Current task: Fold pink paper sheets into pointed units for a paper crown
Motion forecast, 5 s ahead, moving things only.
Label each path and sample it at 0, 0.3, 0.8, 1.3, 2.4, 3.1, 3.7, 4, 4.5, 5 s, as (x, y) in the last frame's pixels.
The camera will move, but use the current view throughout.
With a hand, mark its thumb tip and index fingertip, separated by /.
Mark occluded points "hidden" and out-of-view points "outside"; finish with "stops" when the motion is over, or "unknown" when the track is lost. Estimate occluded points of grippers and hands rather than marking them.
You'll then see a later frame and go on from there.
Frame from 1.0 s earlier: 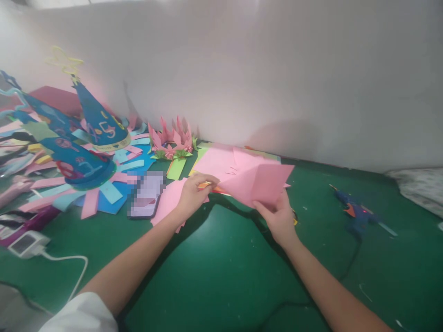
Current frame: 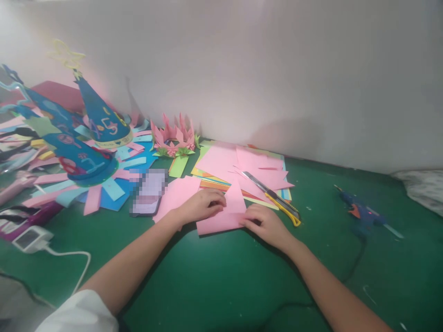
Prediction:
folded pink paper sheet: (225, 216) (227, 215) (231, 214) (232, 214) (232, 213) stops
left hand: (225, 208)/(227, 209) (224, 200)/(229, 203) (228, 219)/(236, 207) (228, 214)/(236, 214) (228, 219)/(237, 218) (227, 218)/(236, 218) (226, 217)/(233, 217) (225, 215)/(234, 216) (227, 212)/(238, 209) (226, 215)/(238, 209)
right hand: (239, 221)/(245, 226) (239, 220)/(253, 227) (243, 214)/(252, 221) (246, 214)/(242, 204) (246, 212)/(239, 210) (246, 212)/(241, 210) (230, 243)/(221, 228) (235, 235)/(226, 226) (238, 230)/(226, 223) (238, 230)/(226, 221)

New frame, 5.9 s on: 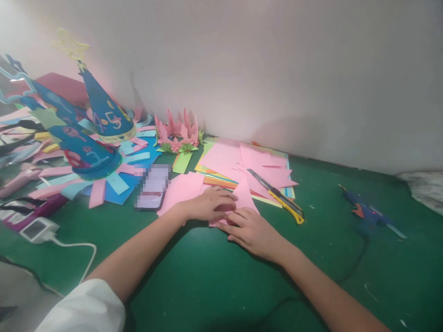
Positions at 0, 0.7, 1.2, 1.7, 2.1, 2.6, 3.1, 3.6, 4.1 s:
left hand: (226, 214)/(237, 211) (229, 215)/(237, 215) (229, 217)/(239, 215) (231, 219)/(241, 213) (232, 220)/(241, 212) (232, 223)/(241, 213) (232, 223)/(241, 212) (233, 224)/(240, 212) (235, 227)/(241, 204)
right hand: (228, 238)/(218, 225) (241, 233)/(231, 226) (262, 229)/(252, 220) (259, 231)/(244, 219) (258, 232)/(245, 220) (246, 233)/(238, 223) (242, 239)/(234, 229) (272, 224)/(263, 221) (282, 201)/(274, 189)

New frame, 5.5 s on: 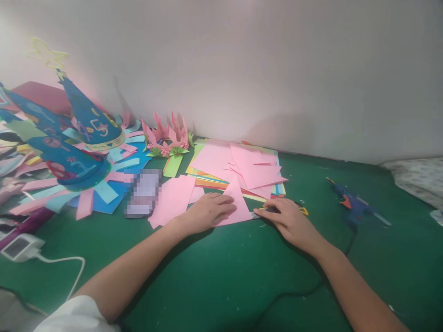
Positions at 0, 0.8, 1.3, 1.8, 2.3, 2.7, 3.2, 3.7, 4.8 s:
yellow and black utility knife: (277, 209) (276, 213) (275, 219) (269, 220) (262, 221) (255, 223) (241, 227) (258, 222) (263, 202)
left hand: (231, 214)/(236, 211) (229, 211)/(235, 210) (229, 211)/(236, 210) (223, 209)/(236, 211) (221, 208)/(235, 211) (222, 208)/(235, 211) (223, 210)/(235, 211) (222, 207)/(228, 212) (220, 223)/(216, 209)
right hand: (271, 214)/(254, 212) (269, 216)/(252, 214) (272, 221)/(254, 217) (268, 224)/(250, 219) (264, 225)/(245, 220) (256, 228)/(239, 222) (247, 233)/(229, 226) (264, 227)/(246, 221) (267, 208)/(257, 199)

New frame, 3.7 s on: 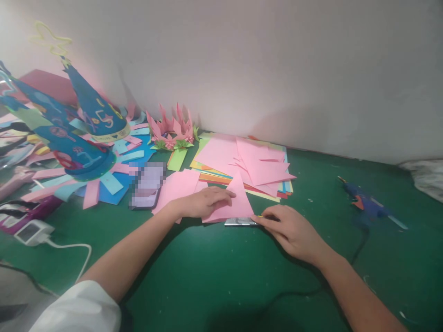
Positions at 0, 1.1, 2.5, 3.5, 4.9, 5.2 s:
yellow and black utility knife: (263, 219) (269, 200) (265, 215) (247, 224) (237, 229) (243, 232)
left hand: (226, 203)/(232, 208) (224, 219)/(220, 205) (216, 200)/(226, 200) (224, 202)/(235, 204) (221, 206)/(233, 208) (220, 206)/(233, 209)
right hand: (269, 225)/(250, 218) (272, 206)/(262, 196) (266, 219)/(256, 216) (246, 229)/(234, 223) (235, 233)/(225, 228) (248, 234)/(235, 235)

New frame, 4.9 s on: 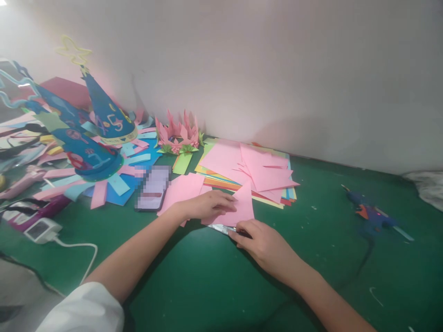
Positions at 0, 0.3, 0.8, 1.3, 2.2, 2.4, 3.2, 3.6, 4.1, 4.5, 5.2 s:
folded pink paper sheet: (234, 209) (234, 209) (237, 212) (237, 212) (242, 196) (243, 204) (246, 203) (243, 205) (241, 208) (245, 222) (243, 215)
small pink paper offcut: hidden hidden (210, 194) (193, 195) stops
yellow and black utility knife: (242, 233) (248, 237) (302, 192) (311, 204) stops
left hand: (225, 211)/(237, 213) (224, 211)/(237, 213) (206, 184)/(213, 184) (185, 193)/(189, 183) (227, 202)/(221, 177) (228, 210)/(223, 179) (225, 216)/(233, 187) (223, 193)/(232, 198) (235, 214)/(236, 202) (230, 210)/(237, 208) (231, 212)/(237, 210)
right hand: (239, 238)/(229, 232) (253, 240)/(239, 240) (302, 195)/(298, 187) (272, 208)/(253, 198) (272, 207)/(257, 194) (258, 216)/(247, 206) (262, 220)/(253, 209) (263, 215)/(256, 213) (265, 208)/(264, 211) (259, 222)/(260, 214) (261, 217)/(261, 223)

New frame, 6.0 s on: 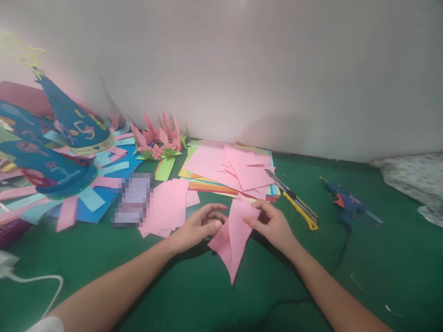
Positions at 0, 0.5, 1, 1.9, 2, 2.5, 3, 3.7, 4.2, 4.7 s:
folded pink paper sheet: (234, 236) (240, 245) (232, 223) (233, 226) (231, 226) (231, 223) (234, 223) (236, 232) (232, 231) (225, 233)
left hand: (223, 223)/(226, 209) (236, 241)/(237, 221) (231, 208)/(230, 209) (231, 218)/(224, 208) (231, 216)/(221, 206) (228, 217)/(218, 202) (229, 214)/(227, 211) (232, 222)/(234, 208) (227, 222)/(230, 208) (220, 222)/(225, 208)
right hand: (245, 217)/(252, 216) (240, 218)/(248, 208) (240, 221)/(237, 197) (233, 219)/(229, 219) (231, 220)/(228, 216) (230, 222)/(228, 223) (234, 219)/(233, 222) (240, 212)/(236, 208) (241, 210)/(242, 214) (231, 227)/(228, 215)

